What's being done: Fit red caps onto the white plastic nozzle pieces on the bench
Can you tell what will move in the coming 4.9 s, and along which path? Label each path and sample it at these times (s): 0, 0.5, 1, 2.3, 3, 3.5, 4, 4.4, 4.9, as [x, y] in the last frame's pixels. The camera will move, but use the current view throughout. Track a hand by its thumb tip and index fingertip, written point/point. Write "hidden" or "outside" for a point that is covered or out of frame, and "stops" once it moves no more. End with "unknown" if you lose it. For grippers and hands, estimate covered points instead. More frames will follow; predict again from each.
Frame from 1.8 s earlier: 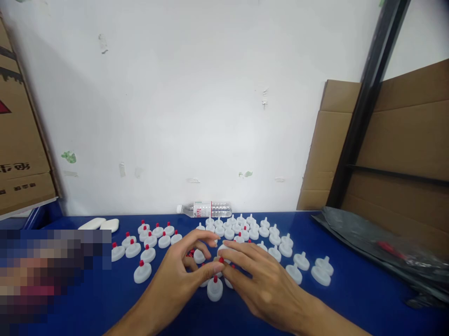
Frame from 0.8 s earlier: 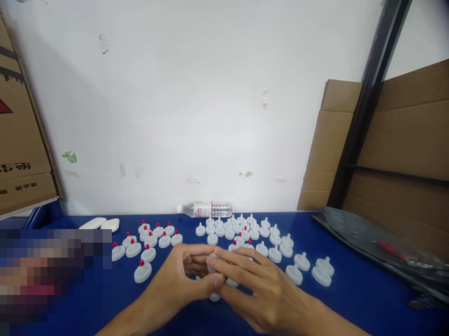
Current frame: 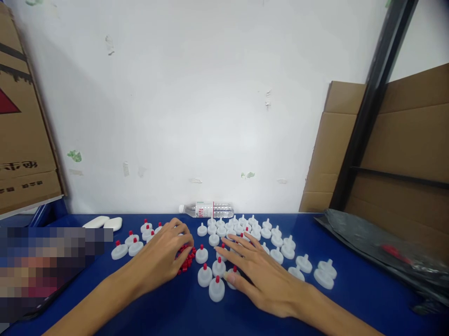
white plastic nozzle piece: [264, 250] [264, 250] [263, 250] [240, 271] [237, 275] [239, 279] [234, 311] [235, 316] [235, 309]
small red cap: hidden hidden hidden hidden hidden [230, 286] [228, 325] hidden hidden
left hand: [189, 244]/[191, 253] [183, 263]/[185, 274] [196, 251]/[205, 254] [229, 282]/[234, 284] [225, 285]/[231, 283] [231, 292]/[223, 238] outside/[223, 277] outside/[227, 278] outside/[240, 293]
right hand: [229, 280]/[216, 250] [261, 225]/[258, 226] [261, 256]/[262, 246] [236, 277]/[234, 269] [228, 295]/[230, 265] [231, 297]/[231, 268] [229, 328]/[225, 302] [233, 331]/[221, 310] [234, 323]/[226, 320]

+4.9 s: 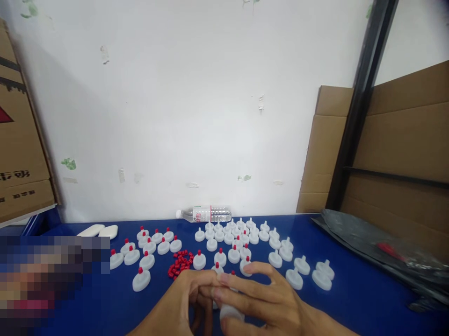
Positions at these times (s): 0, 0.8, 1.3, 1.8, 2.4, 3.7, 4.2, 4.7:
white plastic nozzle piece: [232, 315] [224, 303] [265, 235] [256, 250] stops
white plastic nozzle piece: [264, 235] [264, 235] hidden hidden [263, 236] [229, 276] [224, 267] [254, 236]
small red cap: hidden hidden [259, 227] hidden hidden [257, 244] stops
small red cap: hidden hidden hidden hidden hidden [216, 267] [215, 266] [250, 226]
left hand: outside/[237, 299] [229, 314]/[228, 297] [184, 255]/[183, 260] [188, 269]/[185, 273] [192, 254]/[191, 262] [210, 277]/[212, 297] [208, 263]/[207, 280] [191, 259]/[189, 267]
right hand: [231, 330]/[223, 328] [227, 320]/[227, 311] [260, 229]/[260, 231] [254, 238]/[255, 239] [251, 235]/[246, 233] [244, 280]/[225, 289] [250, 275]/[213, 274] [252, 234]/[245, 237]

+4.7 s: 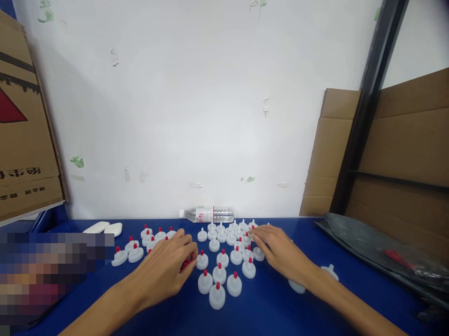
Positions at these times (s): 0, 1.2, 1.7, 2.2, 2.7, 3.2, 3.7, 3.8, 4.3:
white plastic nozzle piece: hidden hidden hidden [240, 254] [233, 282] [236, 289] [238, 278] [243, 270] hidden
small red cap: [253, 228] [259, 236] stops
small red cap: hidden hidden hidden [212, 255] [225, 278] [226, 286] [226, 270] [233, 262] [244, 259]
left hand: [194, 258]/[192, 266] [190, 262]/[188, 269] [193, 256]/[193, 262] [210, 259]/[217, 255] [220, 280]/[230, 280] [221, 284]/[218, 306] [205, 267]/[209, 273] [197, 257]/[195, 269] [185, 267]/[186, 272]
right hand: [255, 236]/[248, 239] [261, 232]/[259, 227] [259, 237]/[259, 235] [245, 265]/[236, 262] [235, 295]/[230, 293] [235, 300]/[236, 314] [232, 300]/[227, 289] [236, 294]/[232, 281] [242, 262]/[250, 280]

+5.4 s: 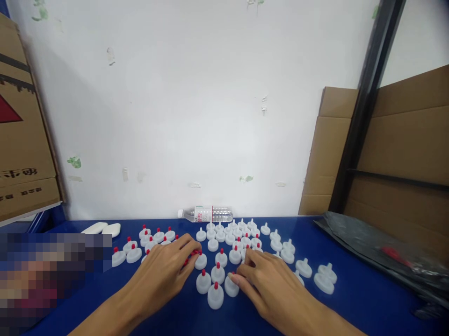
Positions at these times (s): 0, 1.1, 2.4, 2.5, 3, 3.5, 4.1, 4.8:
white plastic nozzle piece: hidden [275, 314] hidden hidden hidden [266, 299] [265, 287] [265, 287]
small red cap: hidden hidden hidden hidden hidden [267, 289] [267, 276] [267, 276]
small red cap: [199, 251] [201, 257] hidden hidden hidden hidden hidden [198, 240]
left hand: [195, 251]/[200, 255] [198, 257]/[202, 265] [199, 258]/[203, 266] [199, 258]/[203, 265] [197, 258]/[203, 263] [195, 257]/[200, 263] [188, 243]/[194, 242] [192, 244]/[200, 241]
right hand: [236, 276]/[241, 287] [251, 264]/[265, 281] [254, 290]/[263, 302] outside unknown

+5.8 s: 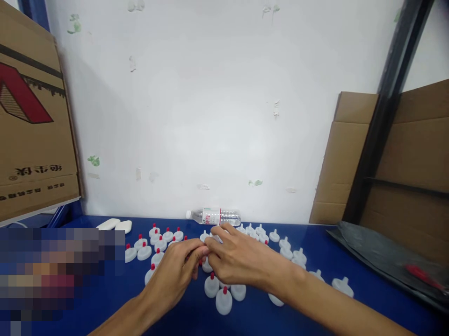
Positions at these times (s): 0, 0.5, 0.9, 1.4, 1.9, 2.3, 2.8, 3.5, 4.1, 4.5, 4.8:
white plastic nozzle piece: [210, 245] [223, 241] [221, 252] stops
white plastic nozzle piece: hidden hidden hidden [226, 231] [214, 239] [210, 238] [208, 239] [225, 232] [224, 237] stops
left hand: [209, 244]/[202, 269] [198, 251]/[196, 257] [195, 274]/[192, 275] [199, 246]/[200, 250] [203, 238]/[208, 242] [204, 237]/[206, 240] [206, 237]/[205, 255] [196, 251]/[196, 260] [194, 258]/[193, 265] [195, 258]/[194, 263] [194, 244]/[198, 245]
right hand: [214, 253]/[218, 260] [216, 247]/[219, 247] [220, 230]/[234, 243] [219, 239]/[224, 235] [211, 250]/[208, 242] [214, 243]/[215, 244] [220, 239]/[212, 251] [225, 234]/[223, 234] [223, 240]/[229, 247] [221, 233]/[222, 237] [214, 242]/[206, 237]

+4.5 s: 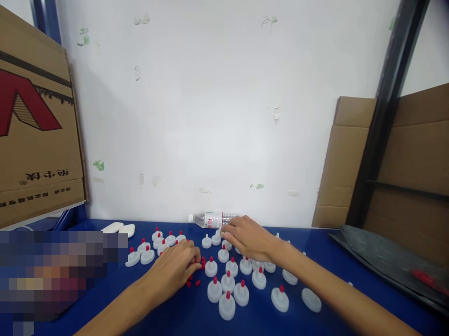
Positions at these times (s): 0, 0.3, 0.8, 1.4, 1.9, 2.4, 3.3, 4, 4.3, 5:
white plastic nozzle piece: [216, 240] [215, 241] [217, 242] [211, 243] [207, 244] [211, 244] [213, 248] stops
white plastic nozzle piece: hidden hidden hidden hidden hidden hidden [238, 239] [238, 236] [226, 241] [213, 239]
small red cap: hidden hidden [203, 240] [206, 240] [202, 243] [204, 243] [214, 240] [214, 240] [214, 240] hidden
left hand: [197, 262]/[197, 267] [197, 248]/[200, 249] [199, 242]/[205, 240] [199, 245]/[208, 244] [202, 242]/[198, 258] [202, 247]/[203, 256] [198, 259]/[200, 266] [203, 251]/[205, 253] [205, 250]/[207, 247] [203, 244]/[206, 247]
right hand: [223, 237]/[224, 241] [217, 246]/[209, 241] [216, 251]/[214, 246] [220, 251]/[219, 257] [235, 257]/[218, 265] [228, 250]/[209, 253] [238, 234]/[242, 237] [236, 241]/[239, 234] [226, 247]/[224, 239] [211, 242]/[205, 234]

